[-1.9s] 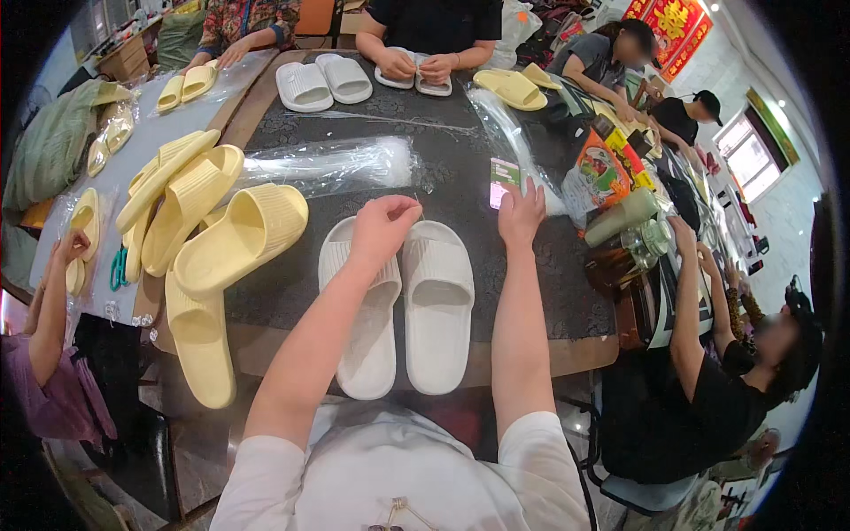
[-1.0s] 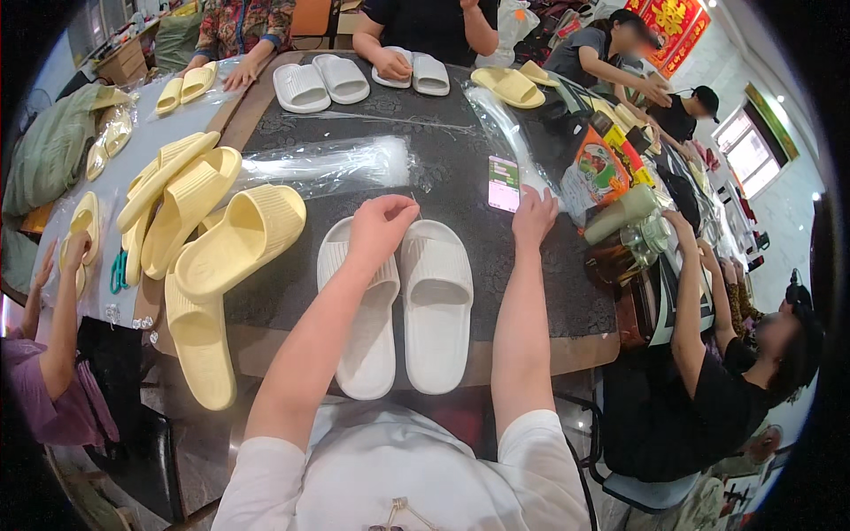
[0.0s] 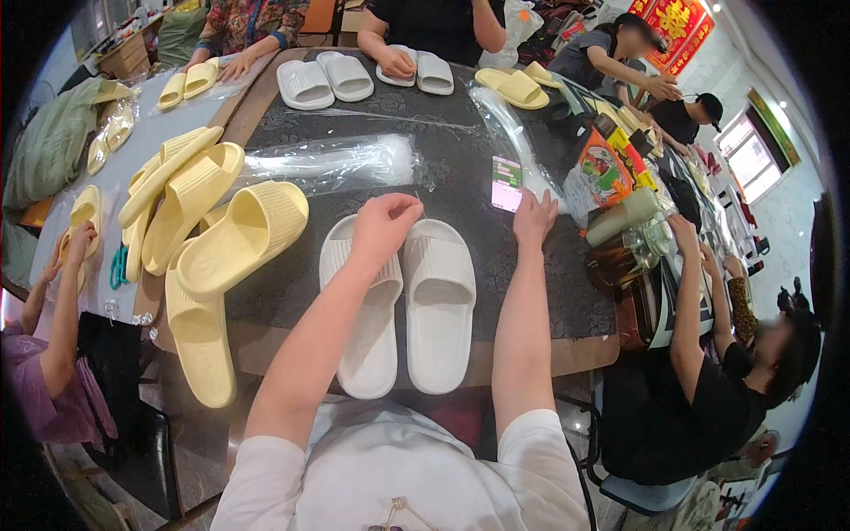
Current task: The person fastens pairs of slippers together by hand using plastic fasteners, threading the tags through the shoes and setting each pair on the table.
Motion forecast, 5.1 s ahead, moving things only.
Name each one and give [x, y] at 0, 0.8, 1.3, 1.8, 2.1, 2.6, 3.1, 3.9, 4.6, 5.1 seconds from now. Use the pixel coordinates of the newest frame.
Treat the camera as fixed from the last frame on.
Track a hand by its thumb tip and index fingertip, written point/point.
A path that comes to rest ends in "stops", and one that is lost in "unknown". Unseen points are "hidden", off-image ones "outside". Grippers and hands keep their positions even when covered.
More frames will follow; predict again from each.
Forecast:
white slipper: [364, 316] [364, 316] [364, 316] [364, 316] [364, 316] [364, 316] [364, 316] [364, 316] [364, 316] [391, 299]
white slipper: [440, 305] [440, 305] [440, 305] [440, 305] [440, 305] [440, 305] [440, 305] [440, 305] [438, 291] [457, 297]
yellow slipper: hidden hidden hidden hidden hidden hidden [142, 160] [142, 160] [161, 134] [69, 90]
thin plastic fasteners: [415, 197] [414, 194] [422, 206] [424, 206] [436, 212] [427, 202] [427, 199] hidden hidden hidden
right hand: [527, 194]/[522, 187] [438, 217]/[433, 208] [428, 224]/[426, 218] [433, 219]/[430, 221] [438, 218]/[434, 220] [437, 218]/[431, 216] [439, 214]/[434, 215] [413, 304]/[413, 304] [396, 303]/[426, 299] [422, 293]/[440, 298]

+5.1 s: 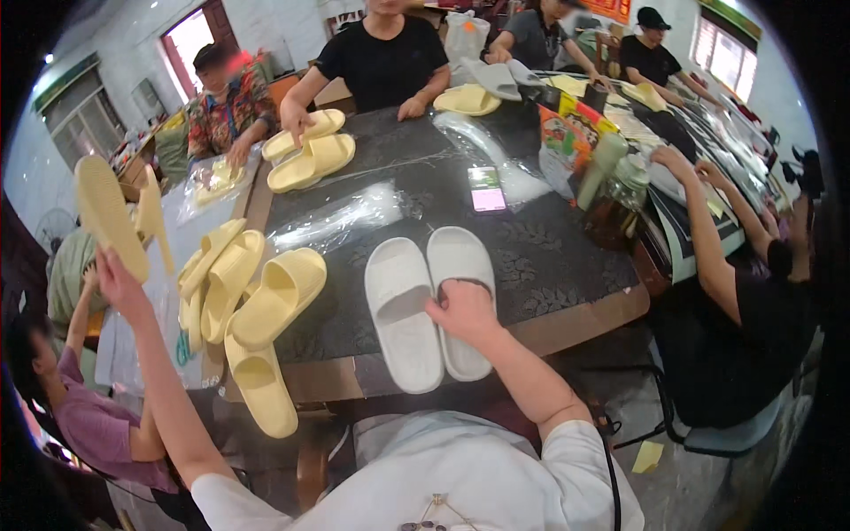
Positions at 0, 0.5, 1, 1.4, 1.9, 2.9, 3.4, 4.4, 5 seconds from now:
white slipper: [404, 313] [539, 287] [529, 261] [520, 275] stops
white slipper: [462, 297] [588, 286] [580, 269] [581, 285] stops
yellow slipper: [109, 216] [370, 242] [433, 312] [452, 318] [369, 340] [370, 317] stops
yellow slipper: [154, 219] [423, 282] [507, 328] [486, 367] [443, 306] [433, 306] stops
left hand: [110, 253]/[106, 242] [361, 349]/[347, 310] [454, 342]/[465, 326] [432, 315]/[431, 292] [355, 343]/[337, 320] [379, 312]/[377, 301] [387, 255]/[386, 251] stops
right hand: [430, 302]/[450, 303] [564, 274]/[578, 279] [568, 278]/[579, 270] [499, 367]/[505, 297] [432, 253]/[438, 225] [403, 302]/[399, 297] [403, 252]/[403, 246] [401, 260]/[403, 255] [403, 258]/[403, 255]

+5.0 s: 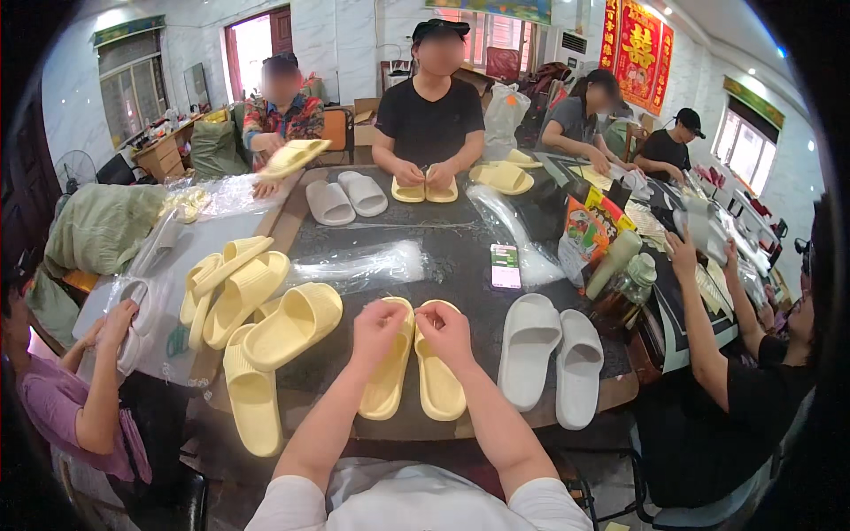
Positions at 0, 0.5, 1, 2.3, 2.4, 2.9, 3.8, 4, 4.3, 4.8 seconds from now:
yellow slipper: [385, 362] [385, 362] [385, 362] [385, 362] [385, 362] [385, 362] [385, 362] [385, 362] [394, 364] [466, 373]
yellow slipper: [440, 365] [440, 365] [440, 365] [440, 365] [440, 365] [440, 365] [440, 365] [440, 365] [448, 356] [516, 356]
thin plastic fasteners: [412, 308] [412, 305] [414, 312] [415, 313] [415, 312] [414, 310] [389, 297] [383, 294] [392, 295] hidden
left hand: [402, 311]/[401, 307] [396, 307]/[396, 305] [409, 318]/[406, 312] [404, 316]/[403, 311] [397, 309]/[396, 307] [403, 314]/[403, 311] [392, 306]/[390, 303] [386, 299]/[385, 298] [390, 302]/[394, 299] [418, 322]/[426, 322]
right hand: [420, 316]/[420, 312] [421, 314]/[422, 312] [420, 316]/[420, 311] [423, 314]/[425, 312] [428, 310]/[429, 309] [421, 318]/[422, 316] [428, 308]/[430, 305] [426, 317]/[431, 315] [406, 361]/[436, 360] [491, 364]/[504, 363]

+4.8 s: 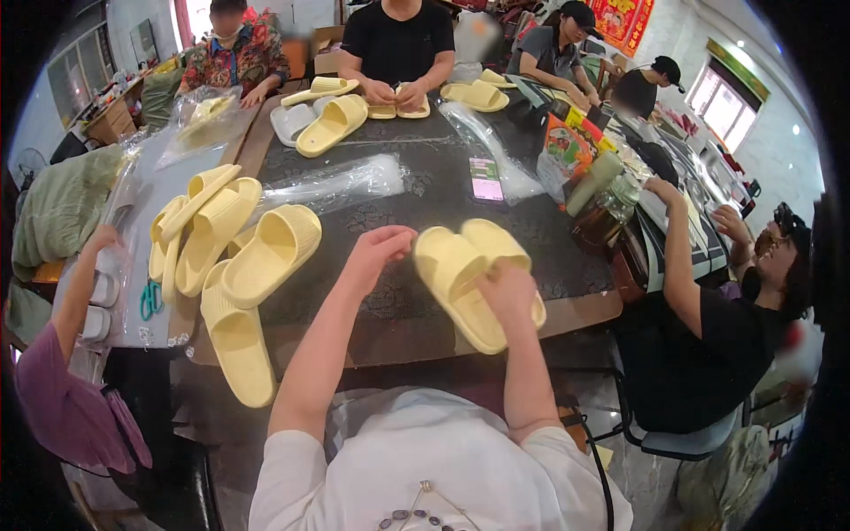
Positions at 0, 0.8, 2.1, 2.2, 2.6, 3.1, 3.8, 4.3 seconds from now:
yellow slipper: [458, 287] [534, 270] stops
yellow slipper: [506, 268] [572, 264] [573, 263] [573, 271] stops
yellow slipper: [201, 199] [201, 199] [139, 128] [155, 101] [410, 203] [383, 262] [381, 298] [382, 306]
yellow slipper: [165, 226] [165, 226] [172, 166] [222, 148] [463, 322] [477, 302] [446, 302] [443, 294]
left hand: [406, 234]/[413, 235] [401, 234]/[398, 229] [171, 184]/[142, 166] [193, 177]/[156, 154] [404, 303]/[374, 244] [394, 327]/[362, 284] [410, 353]/[363, 318] [393, 253]/[384, 239]
right hand: [481, 277]/[494, 276] [552, 264]/[561, 270] [549, 283]/[561, 279] [535, 284]/[550, 279] [445, 307]/[443, 264] [480, 309]/[462, 292] [461, 298]/[465, 264] [461, 279]/[464, 242]

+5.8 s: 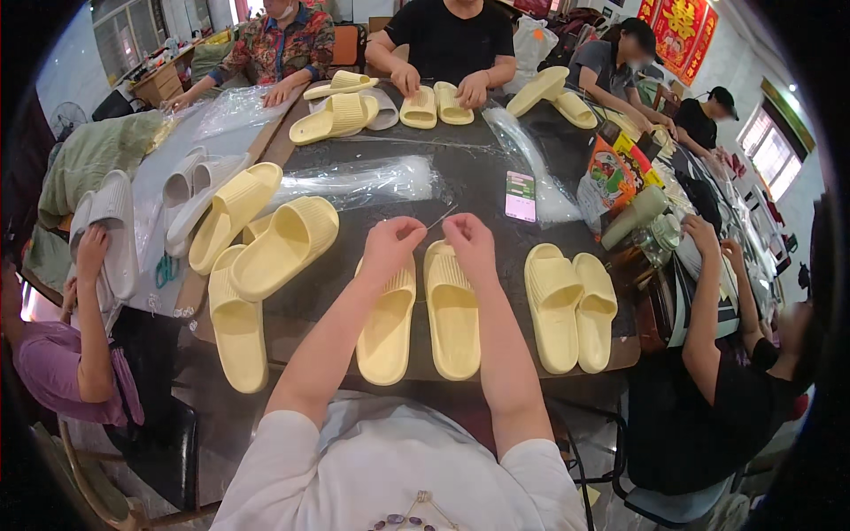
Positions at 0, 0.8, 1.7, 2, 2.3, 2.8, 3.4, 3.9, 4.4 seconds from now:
right hand: [446, 224]/[446, 224] [436, 234]/[437, 233] [449, 224]/[449, 225] [449, 225]/[449, 225] [453, 224]/[454, 224] [435, 237]/[438, 234] [439, 231]/[442, 230] [444, 228]/[447, 227] [433, 237]/[438, 235]

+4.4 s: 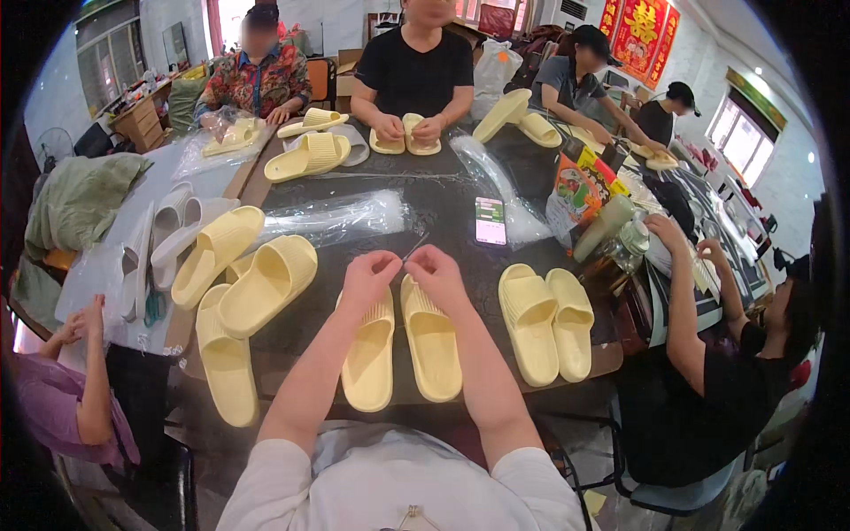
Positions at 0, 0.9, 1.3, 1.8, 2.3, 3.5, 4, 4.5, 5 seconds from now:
yellow slipper: [368, 346] [368, 346] [370, 339] [368, 345] [393, 357] [537, 295] stops
yellow slipper: [432, 337] [432, 337] [428, 321] [432, 325] [443, 325] [588, 305] stops
yellow slipper: [267, 284] [267, 284] [267, 284] [278, 263] [342, 301] [398, 348] [403, 352] stops
yellow slipper: hidden hidden hidden [224, 256] [310, 233] [338, 323] [351, 331] [354, 343] [354, 343]
left hand: [396, 260]/[396, 259] [241, 341]/[204, 309] [244, 304]/[205, 267] [261, 235]/[258, 224] [290, 288]/[298, 261] [376, 353]/[362, 304] [377, 332]/[349, 294] [402, 253]/[384, 235] [384, 249]/[384, 246]
right hand: [408, 267]/[413, 265] [400, 355]/[404, 343] [373, 344]/[404, 327] [388, 338]/[407, 329] [408, 331]/[420, 337] [422, 345]/[420, 310] [388, 280]/[395, 270] [399, 253]/[396, 253] [398, 256]/[401, 257]

